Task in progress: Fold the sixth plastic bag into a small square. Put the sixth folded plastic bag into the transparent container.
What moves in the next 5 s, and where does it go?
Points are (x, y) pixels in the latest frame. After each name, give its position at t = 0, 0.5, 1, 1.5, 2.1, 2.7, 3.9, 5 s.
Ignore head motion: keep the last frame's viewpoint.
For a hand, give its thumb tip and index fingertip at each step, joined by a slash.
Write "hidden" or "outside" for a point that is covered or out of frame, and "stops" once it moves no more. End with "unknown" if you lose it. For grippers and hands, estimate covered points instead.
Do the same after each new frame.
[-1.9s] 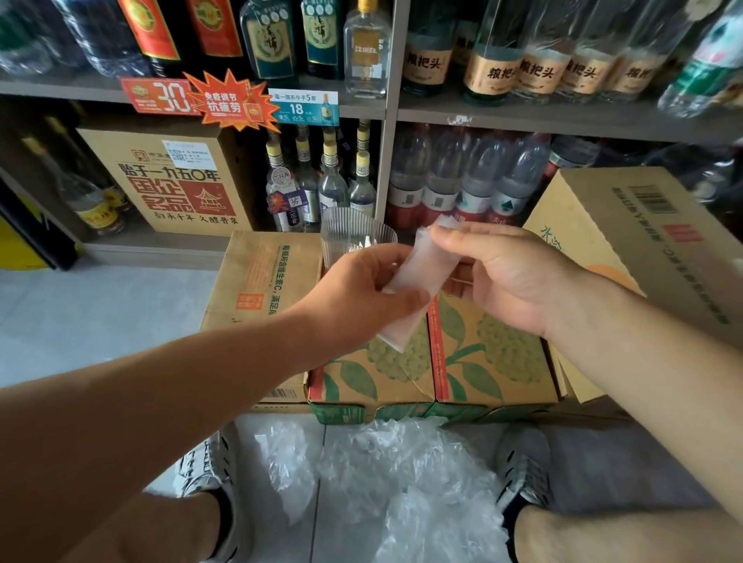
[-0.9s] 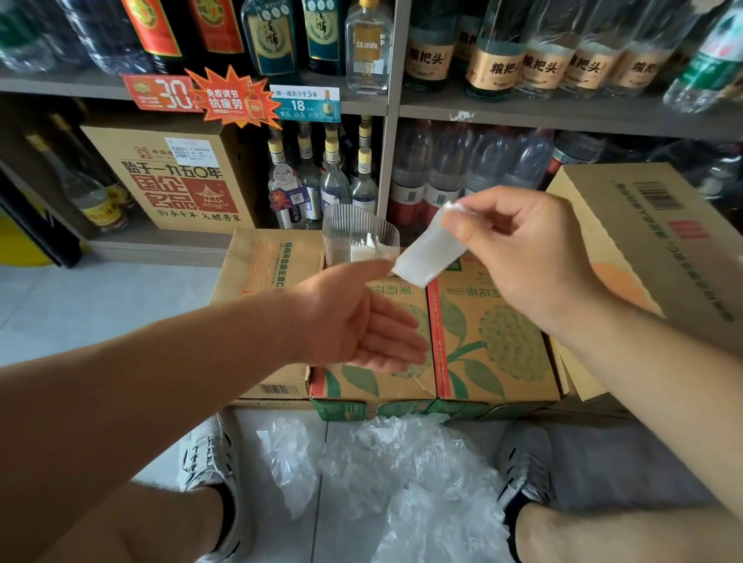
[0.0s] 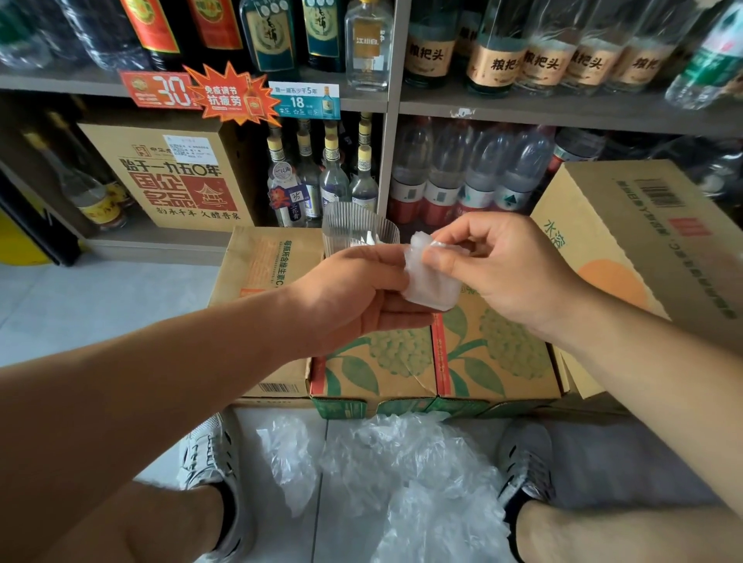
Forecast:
translucent plastic bag: (430, 275) (431, 264) (431, 269) (414, 254) (400, 266) (395, 220) (387, 254) (388, 254)
left hand: (409, 284)/(442, 266) (408, 256)/(435, 262) (416, 256)/(433, 264) (414, 259)/(407, 256) (398, 254)/(394, 258) (348, 270)/(313, 252) (351, 254)/(336, 229) (351, 255)/(337, 230)
right hand: (423, 254)/(428, 252) (426, 242)/(431, 234) (421, 241)/(433, 226) (420, 249)/(416, 257) (404, 263)/(404, 257) (408, 218)/(404, 220) (383, 274)/(391, 253) (383, 270)/(386, 254)

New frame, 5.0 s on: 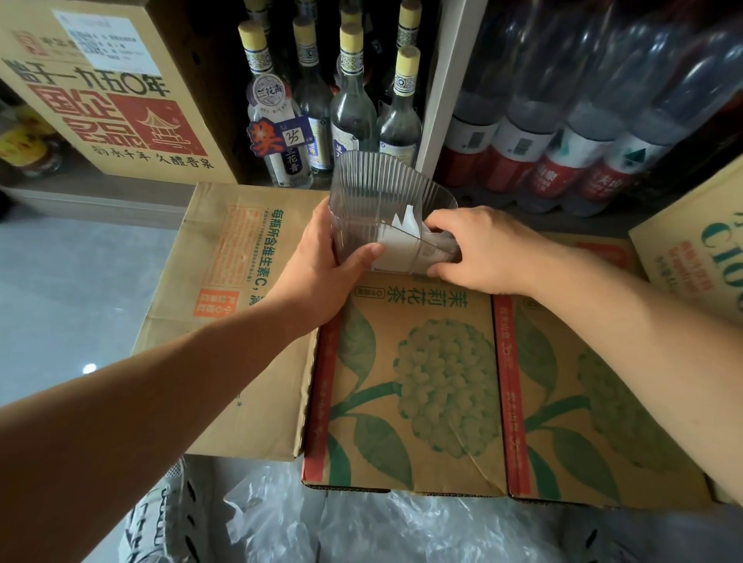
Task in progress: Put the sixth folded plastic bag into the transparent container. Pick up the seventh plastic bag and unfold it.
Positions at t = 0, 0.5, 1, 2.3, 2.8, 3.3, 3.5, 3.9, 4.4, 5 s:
translucent plastic bag: (269, 513) (269, 513) (269, 513) (362, 419) (399, 365) (423, 406) (434, 391) (427, 408) (414, 380) (422, 407)
left hand: (376, 246)/(354, 205) (373, 257)/(336, 214) (276, 436)/(263, 463) (338, 404)/(338, 371) (335, 362)/(337, 355) (367, 392)/(390, 387) (348, 357)/(352, 385) (425, 382)/(401, 343) (331, 330)/(339, 337) (386, 350)/(381, 356)
right hand: (427, 272)/(434, 245) (444, 270)/(454, 223) (347, 559)/(347, 538) outside (470, 488)/(501, 466) (430, 359)/(431, 359) (466, 327)/(480, 341) (447, 339)/(457, 366) (492, 352)/(494, 344) (481, 404)/(464, 364)

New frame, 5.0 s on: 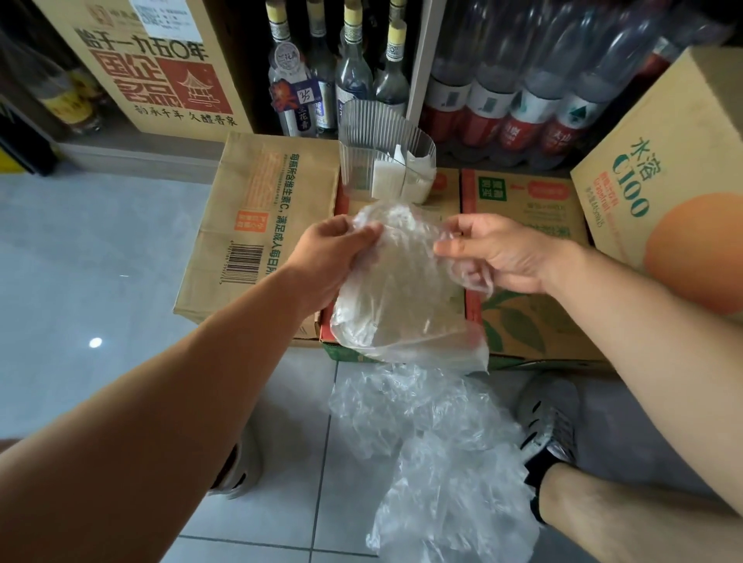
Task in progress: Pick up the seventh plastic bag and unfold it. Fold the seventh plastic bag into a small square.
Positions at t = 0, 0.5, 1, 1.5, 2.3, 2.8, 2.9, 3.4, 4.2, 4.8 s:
translucent plastic bag: (406, 288) (384, 273) (383, 277) (385, 275) (385, 271) (395, 282) (398, 282) (401, 283) (410, 256) (421, 269)
left hand: (380, 233)/(377, 241) (328, 224)/(330, 236) (334, 226)/(336, 228) (328, 229)/(325, 235) (310, 207)/(313, 213) (316, 214)/(321, 216) (324, 211)/(329, 212) (339, 218)/(338, 241) (339, 231)/(329, 251) (368, 288)/(357, 276)
right hand: (441, 255)/(433, 241) (460, 228)/(459, 214) (459, 258)/(452, 251) (471, 236)/(479, 240) (471, 252)/(477, 254) (483, 242)/(487, 244) (477, 239)/(483, 247) (469, 285)/(482, 283) (495, 219)/(493, 245) (458, 290)/(462, 292)

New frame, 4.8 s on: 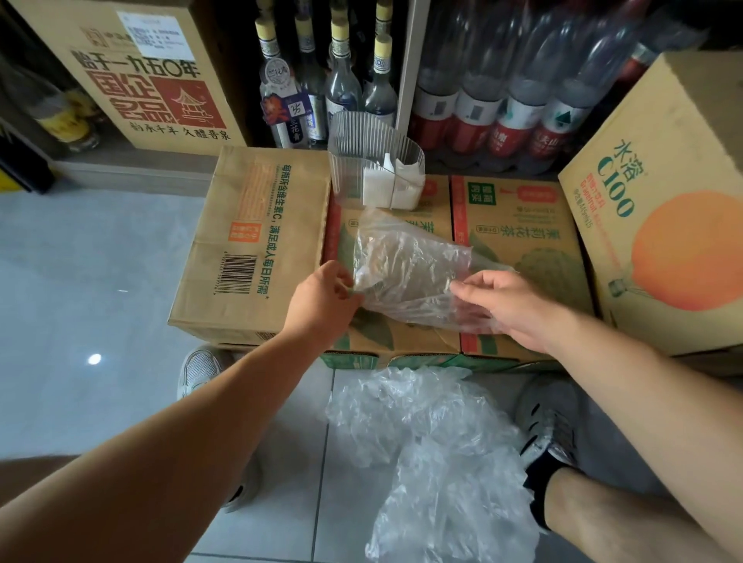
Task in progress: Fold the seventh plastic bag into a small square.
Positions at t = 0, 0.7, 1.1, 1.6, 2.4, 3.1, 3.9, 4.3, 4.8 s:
translucent plastic bag: (412, 274) (411, 264) (414, 256) (413, 260) (405, 279) (416, 284) (396, 288) (398, 270) (393, 270)
left hand: (361, 294)/(350, 283) (341, 266)/(342, 255) (353, 282)/(345, 274) (358, 292)/(356, 288) (355, 310)/(348, 293) (344, 309)/(343, 298) (338, 250)/(347, 248) (346, 256)/(327, 223) (368, 329)/(365, 282)
right hand: (449, 293)/(454, 296) (481, 309)/(483, 300) (472, 288)/(473, 270) (490, 294)/(492, 282) (372, 228)/(379, 224) (376, 226)/(381, 228) (395, 245)/(400, 236) (427, 245)/(436, 235) (444, 325)/(447, 321)

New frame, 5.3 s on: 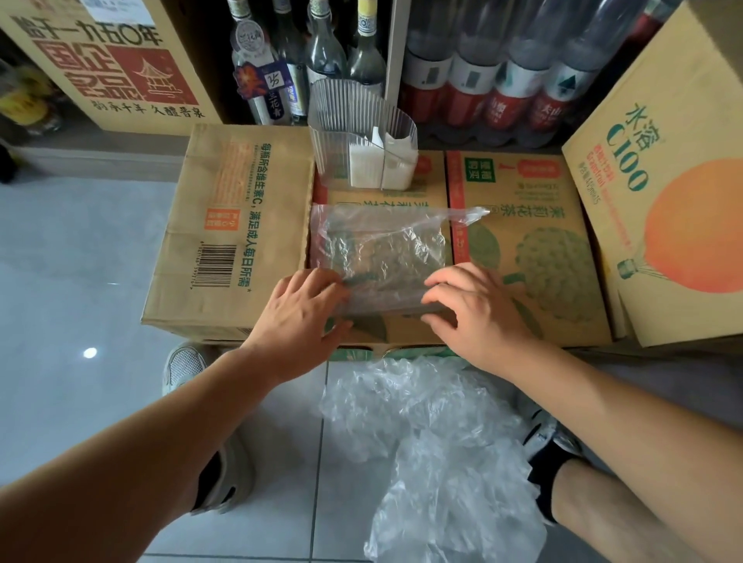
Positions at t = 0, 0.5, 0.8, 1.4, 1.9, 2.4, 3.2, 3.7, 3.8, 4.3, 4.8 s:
translucent plastic bag: (385, 258) (382, 250) (384, 256) (389, 271) (387, 267) (386, 268) (401, 265) stops
left hand: (348, 323)/(343, 297) (352, 318)/(349, 293) (355, 297)/(354, 300) (357, 277)/(338, 256) (345, 249)/(318, 230) (330, 267)/(325, 216) (397, 315)/(362, 248) (398, 323)/(361, 248) (398, 322)/(361, 247) (351, 271)/(336, 250) (368, 304)/(369, 275)
right hand: (427, 320)/(432, 306) (432, 297)/(431, 297) (414, 320)/(426, 290) (404, 266)/(411, 273) (408, 253)/(410, 245) (410, 256)/(403, 255) (376, 295)/(372, 257) (443, 280)/(447, 252) (425, 279)/(430, 243) (414, 291)/(414, 249) (409, 308)/(421, 276)

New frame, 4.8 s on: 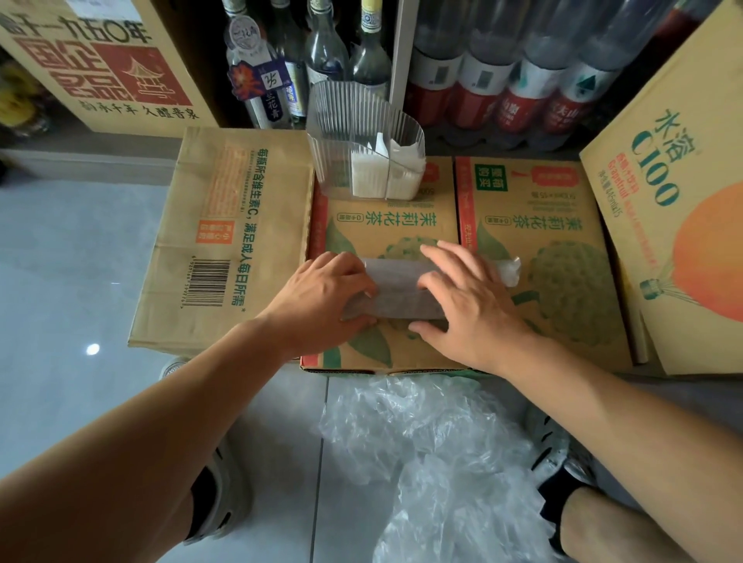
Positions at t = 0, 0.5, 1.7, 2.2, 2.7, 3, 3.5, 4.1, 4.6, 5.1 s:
translucent plastic bag: (404, 288) (404, 276) (411, 272) (415, 269) (408, 272) (406, 272) (405, 272) (418, 276) (416, 275) (417, 265)
left hand: (370, 324)/(371, 292) (370, 301)/(366, 284) (377, 307)/(366, 260) (389, 316)/(357, 254) (384, 314)/(347, 253) (370, 313)/(338, 258) (371, 311)/(338, 258) (398, 278)/(393, 247) (391, 277)/(381, 271) (404, 277)/(399, 280)
right hand: (414, 328)/(427, 294) (423, 295)/(421, 291) (430, 260)/(448, 266) (394, 308)/(370, 262) (429, 303)/(429, 253) (426, 297)/(428, 244) (438, 302)/(439, 252) (441, 299)/(445, 255) (427, 314)/(421, 290) (423, 310)/(425, 285)

